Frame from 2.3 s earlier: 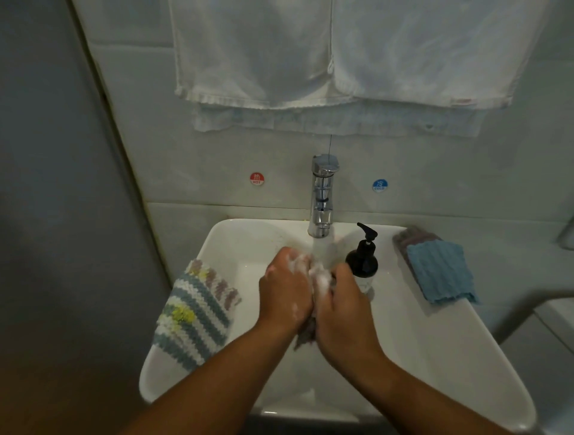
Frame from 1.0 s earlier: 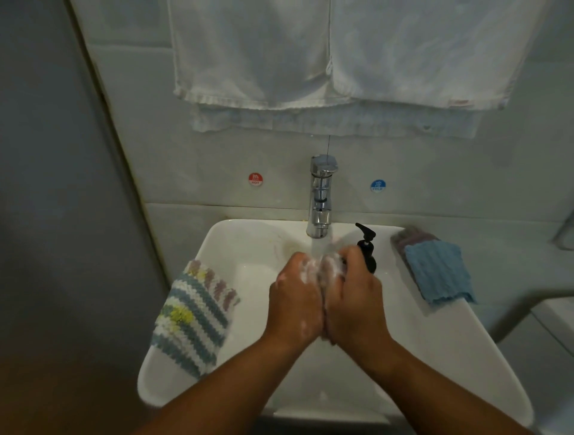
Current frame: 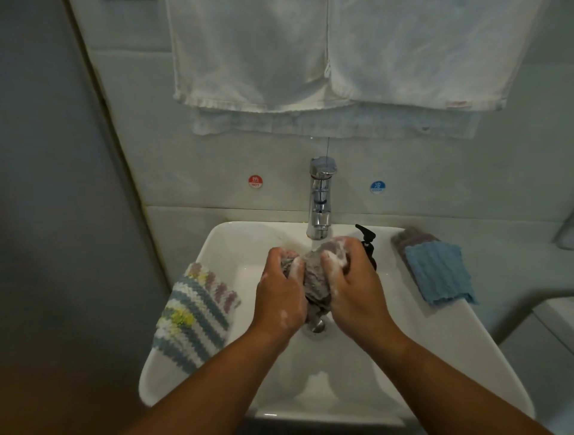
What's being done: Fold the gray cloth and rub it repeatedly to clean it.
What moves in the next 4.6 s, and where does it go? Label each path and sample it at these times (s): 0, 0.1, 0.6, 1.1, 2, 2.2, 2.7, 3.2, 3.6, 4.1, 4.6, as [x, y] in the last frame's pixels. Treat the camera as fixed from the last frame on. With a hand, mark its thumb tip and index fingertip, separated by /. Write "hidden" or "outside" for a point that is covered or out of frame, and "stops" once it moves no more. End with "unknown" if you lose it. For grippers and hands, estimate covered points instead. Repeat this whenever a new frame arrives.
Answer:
gray cloth: [316, 280] [328, 279] [314, 273] [322, 280] [321, 281] [332, 289] [325, 279] [315, 278] [313, 285] [331, 288] [318, 280]
left hand: [293, 251]/[296, 250] [306, 255]/[310, 258] [304, 253]/[308, 258] [307, 263]/[315, 266] [305, 266]/[314, 263] [316, 272]/[326, 272] [311, 264]/[319, 263] [301, 263]/[309, 260] [301, 277]/[310, 275] [321, 269]/[326, 268] [304, 256]/[309, 255]
right hand: [333, 247]/[328, 246] [343, 241]/[333, 247] [324, 264]/[314, 282] [323, 257]/[319, 271] [328, 271]/[320, 279] [342, 255]/[333, 270] [333, 272]/[324, 288] [321, 273]/[316, 274] [318, 279]/[311, 281] [343, 263]/[334, 270] [327, 278]/[321, 282]

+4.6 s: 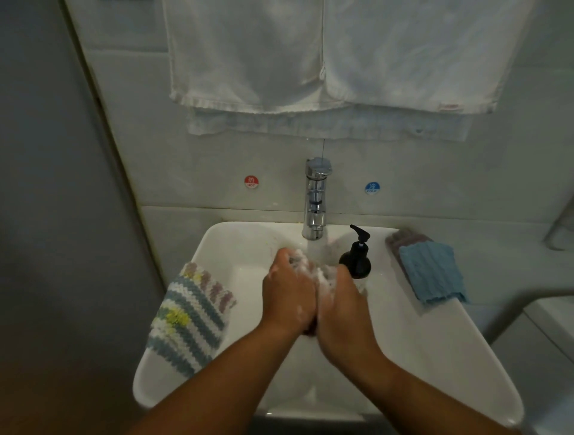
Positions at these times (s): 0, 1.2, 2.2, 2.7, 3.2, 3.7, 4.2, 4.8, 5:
gray cloth: [313, 279] [319, 274] [318, 276] [311, 279] [325, 280] [311, 274] [324, 274] [315, 273] [313, 277]
left hand: [299, 255]/[304, 254] [320, 271]/[305, 254] [302, 259]/[313, 265] [291, 255]/[303, 260] [310, 266]/[326, 271] [299, 261]/[311, 264] [307, 266]/[321, 271] [299, 248]/[304, 251] [299, 253]/[306, 257]
right hand: [322, 277]/[316, 282] [348, 252]/[339, 253] [321, 265]/[315, 281] [311, 271]/[307, 286] [336, 249]/[325, 267] [315, 277]/[308, 291] [327, 268]/[322, 277] [323, 192]/[335, 181] [315, 173]/[322, 165]

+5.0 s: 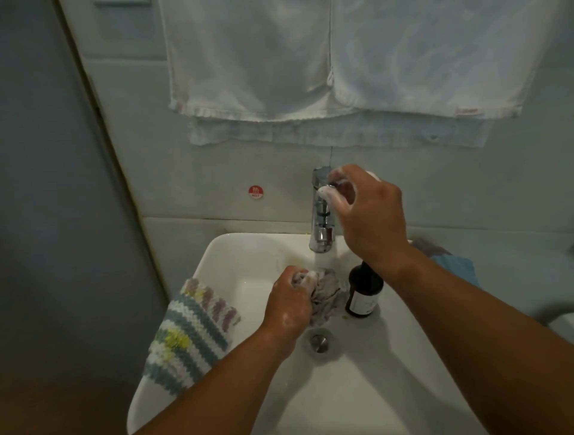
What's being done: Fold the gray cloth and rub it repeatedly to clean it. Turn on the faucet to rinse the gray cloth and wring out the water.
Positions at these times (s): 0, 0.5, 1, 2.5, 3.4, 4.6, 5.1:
gray cloth: [322, 294] [326, 300] [333, 306] [333, 291] [324, 281] [323, 295] [320, 303]
left hand: [307, 269]/[314, 273] [311, 275]/[316, 278] [313, 276]/[322, 282] [323, 270]/[330, 260] [310, 269]/[316, 264] [320, 276]/[323, 273] [306, 276]/[317, 281]
right hand: [323, 185]/[331, 176] [324, 167]/[329, 165] [330, 184]/[344, 168] [349, 262]/[343, 269] [324, 270]/[321, 258] [325, 275]/[319, 272] [317, 289]/[316, 278]

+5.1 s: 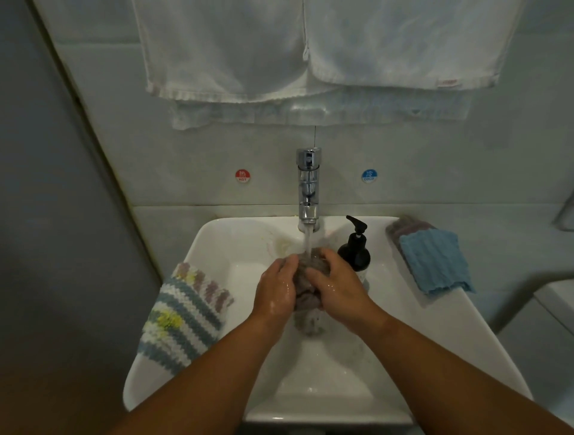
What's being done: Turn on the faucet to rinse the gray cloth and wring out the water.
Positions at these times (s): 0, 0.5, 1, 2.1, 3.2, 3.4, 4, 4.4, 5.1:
gray cloth: [308, 280] [299, 276] [310, 277] [309, 280] [303, 275] [306, 267] [304, 288] [304, 270] [306, 270]
left hand: [293, 255]/[304, 259] [281, 253]/[287, 257] [308, 269]/[309, 262] [307, 266]/[310, 257] [292, 254]/[296, 254] [298, 263]/[297, 246] [292, 245]/[309, 275] [294, 265]/[299, 253] [299, 262]/[302, 257]
right hand: [304, 267]/[303, 257] [296, 277]/[292, 254] [315, 253]/[315, 254] [321, 249]/[310, 276] [307, 248]/[303, 252] [313, 256]/[308, 245] [304, 249]/[299, 274] [304, 264]/[300, 258] [305, 250]/[318, 248]

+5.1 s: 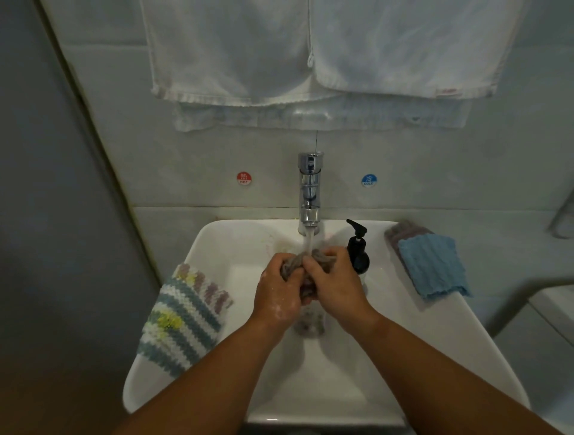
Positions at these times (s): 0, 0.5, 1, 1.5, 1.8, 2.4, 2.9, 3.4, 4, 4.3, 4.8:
gray cloth: [307, 273] [310, 266] [305, 280] [297, 290] [301, 286] [307, 286] [311, 285] [304, 271] [306, 286] [309, 278] [307, 280]
left hand: [300, 264]/[303, 260] [307, 267]/[310, 258] [277, 265]/[290, 264] [270, 265]/[274, 272] [266, 258]/[270, 268] [295, 247]/[297, 250] [300, 260]/[314, 258] [297, 256]/[297, 252] [299, 255]/[308, 272] [295, 268]/[302, 255] [297, 259]/[306, 281]
right hand: [305, 253]/[318, 251] [304, 260]/[299, 246] [327, 251]/[320, 263] [304, 262]/[306, 266] [316, 258]/[320, 269] [306, 250]/[299, 255] [297, 243]/[306, 255] [304, 249]/[303, 250] [307, 254]/[297, 274] [319, 253]/[312, 249] [299, 263]/[294, 284]

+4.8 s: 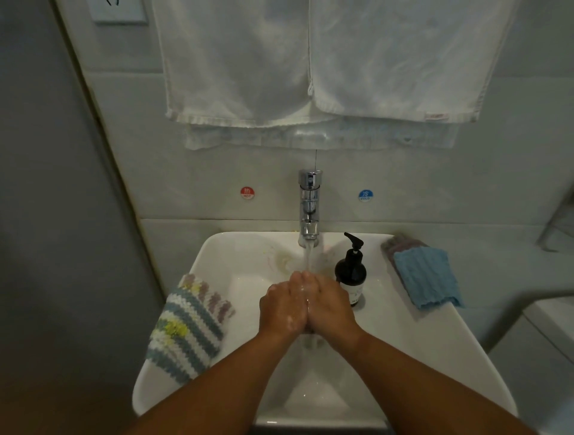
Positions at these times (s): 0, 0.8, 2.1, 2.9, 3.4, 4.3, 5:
left hand: [297, 270]/[305, 292] [297, 271]/[306, 278] [300, 272]/[307, 275] [296, 283]/[300, 269] [303, 264]/[312, 280] [294, 269]/[301, 278] [299, 271]/[306, 278]
right hand: [299, 274]/[294, 294] [302, 271]/[296, 274] [307, 270]/[302, 272] [311, 269]/[306, 267] [308, 265]/[300, 283] [304, 271]/[299, 274] [308, 266]/[305, 278]

